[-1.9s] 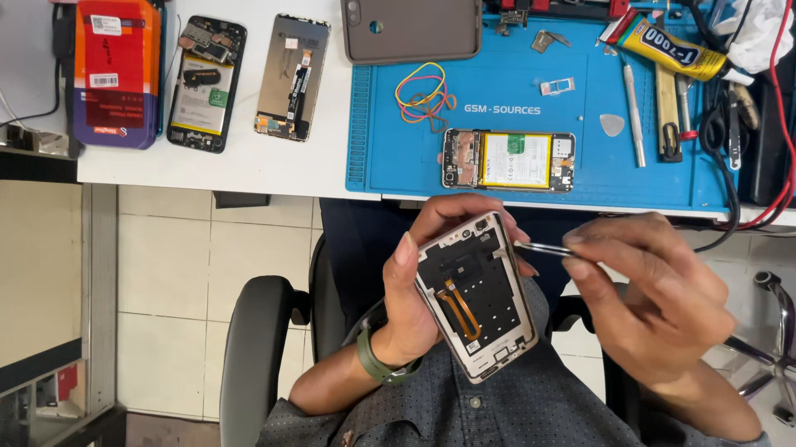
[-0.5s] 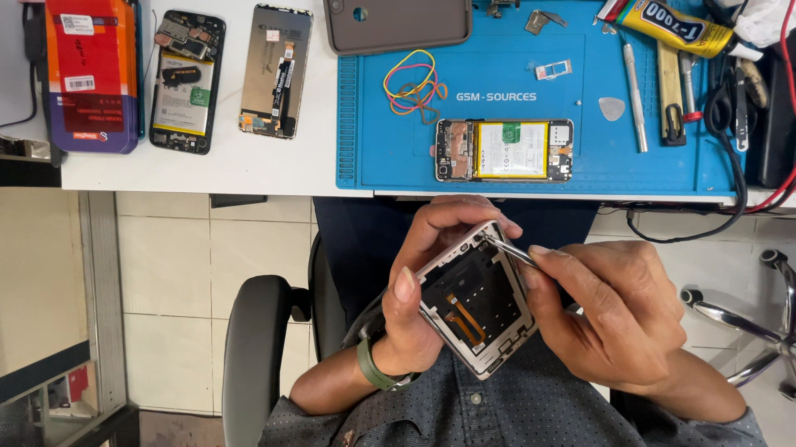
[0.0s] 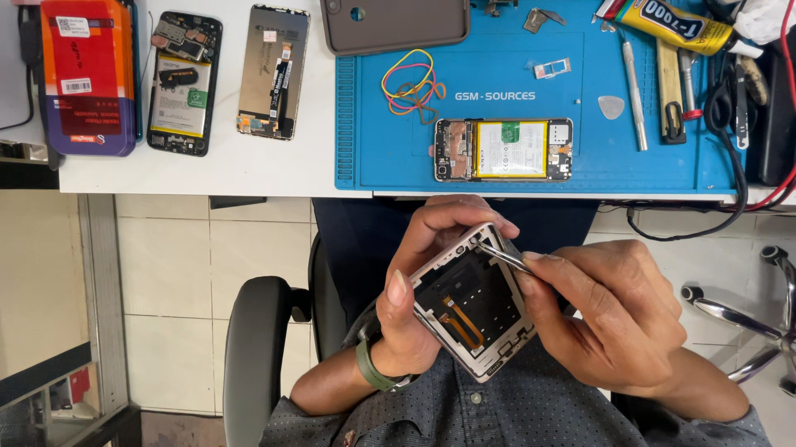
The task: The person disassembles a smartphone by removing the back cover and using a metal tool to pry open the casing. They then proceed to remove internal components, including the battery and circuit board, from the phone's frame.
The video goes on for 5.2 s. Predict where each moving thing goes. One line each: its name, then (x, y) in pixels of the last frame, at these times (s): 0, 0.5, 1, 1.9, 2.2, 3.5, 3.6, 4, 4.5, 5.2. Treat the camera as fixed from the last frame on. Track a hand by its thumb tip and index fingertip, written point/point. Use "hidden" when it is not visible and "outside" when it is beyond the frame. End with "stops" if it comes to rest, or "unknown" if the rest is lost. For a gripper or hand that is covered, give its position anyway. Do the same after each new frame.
phone back cover with orange flex cable: (474, 303) (475, 302) (475, 310) (571, 151) (546, 161) stops
curved metal tweezers: (516, 262) (517, 260) (584, 260) (748, 206) (607, 180) (512, 178) (538, 167) outside outside outside
left hand: (395, 285)/(489, 229) (396, 283)/(486, 230) (374, 251)/(487, 223) (568, 207)/(519, 95) (543, 229)/(511, 107) (295, 141)/(286, 131) (303, 133)/(289, 121) (369, 228)/(329, 222) outside outside
right hand: (530, 279)/(539, 264) (530, 281)/(538, 261) (594, 283)/(618, 268) (751, 228)/(765, 218) (615, 195)/(617, 187) (520, 186)/(523, 174) (547, 185)/(555, 170) (500, 13)/outside outside outside

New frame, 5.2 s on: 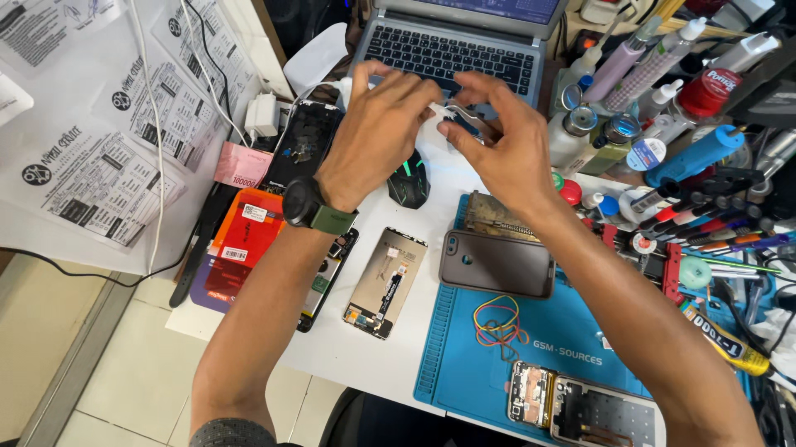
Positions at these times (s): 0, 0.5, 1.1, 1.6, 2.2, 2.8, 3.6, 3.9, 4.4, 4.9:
curved metal tweezers: (473, 122) (508, 103) (696, 177) outside outside outside outside outside outside outside
white tissue: (429, 130) (371, 147) (389, 119) stops
left hand: (422, 113)/(433, 115) (468, 135)/(472, 135) (587, 217)/(610, 190) outside outside outside outside outside outside outside/(548, 385)
right hand: (445, 131)/(460, 83) (490, 134)/(507, 108) (627, 194)/(654, 184) outside/(771, 446) outside outside outside outside outside outside

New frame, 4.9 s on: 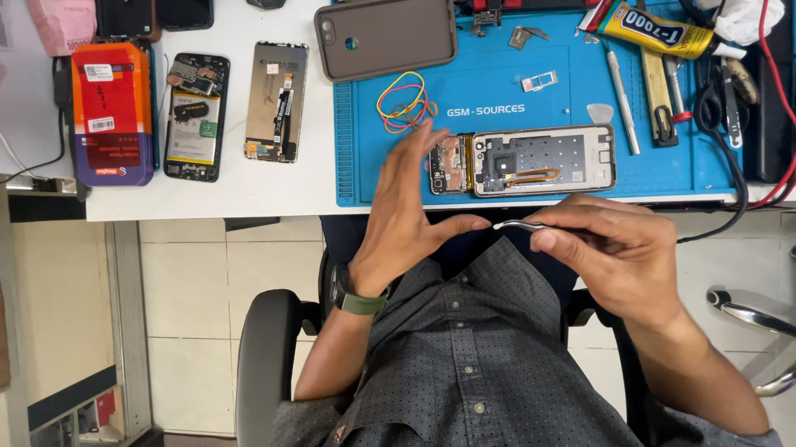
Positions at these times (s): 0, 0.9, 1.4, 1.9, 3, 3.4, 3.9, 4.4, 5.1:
phone back cover with orange flex cable: (544, 160) (496, 342) (480, 392) (463, 443) (462, 432) (465, 431) (466, 429) (470, 430) (468, 417)
curved metal tweezers: (532, 227) (769, 201) (760, 218) (645, 423) (547, 369) (551, 372) (549, 371) (546, 368) (539, 352)
left hand: (488, 231)/(429, 130) (398, 352)/(464, 185) unknown
right hand: (535, 246)/(534, 228) (767, 227)/(771, 202) (758, 240)/(750, 217) (653, 410)/(676, 366) (565, 384)/(573, 353) (567, 383)/(580, 353) (569, 384)/(575, 352) (567, 373)/(576, 349) (558, 352)/(564, 341)

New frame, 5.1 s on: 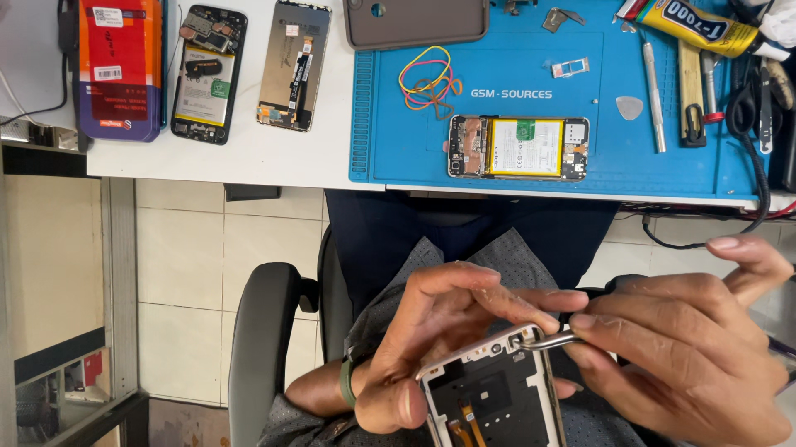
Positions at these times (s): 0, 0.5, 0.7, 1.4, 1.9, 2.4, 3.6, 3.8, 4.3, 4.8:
phone back cover with orange flex cable: (490, 397) (488, 395) (489, 397) (486, 393) (485, 387) (487, 387) (492, 384) stops
right hand: (575, 342)/(584, 331) (571, 337)/(583, 333) (573, 344)/(585, 323) (571, 345)/(580, 331) (575, 346)/(586, 317) (572, 345)/(582, 323) (576, 345)/(590, 317) (571, 339)/(589, 317) (572, 338)/(582, 319) (567, 348)/(589, 322)

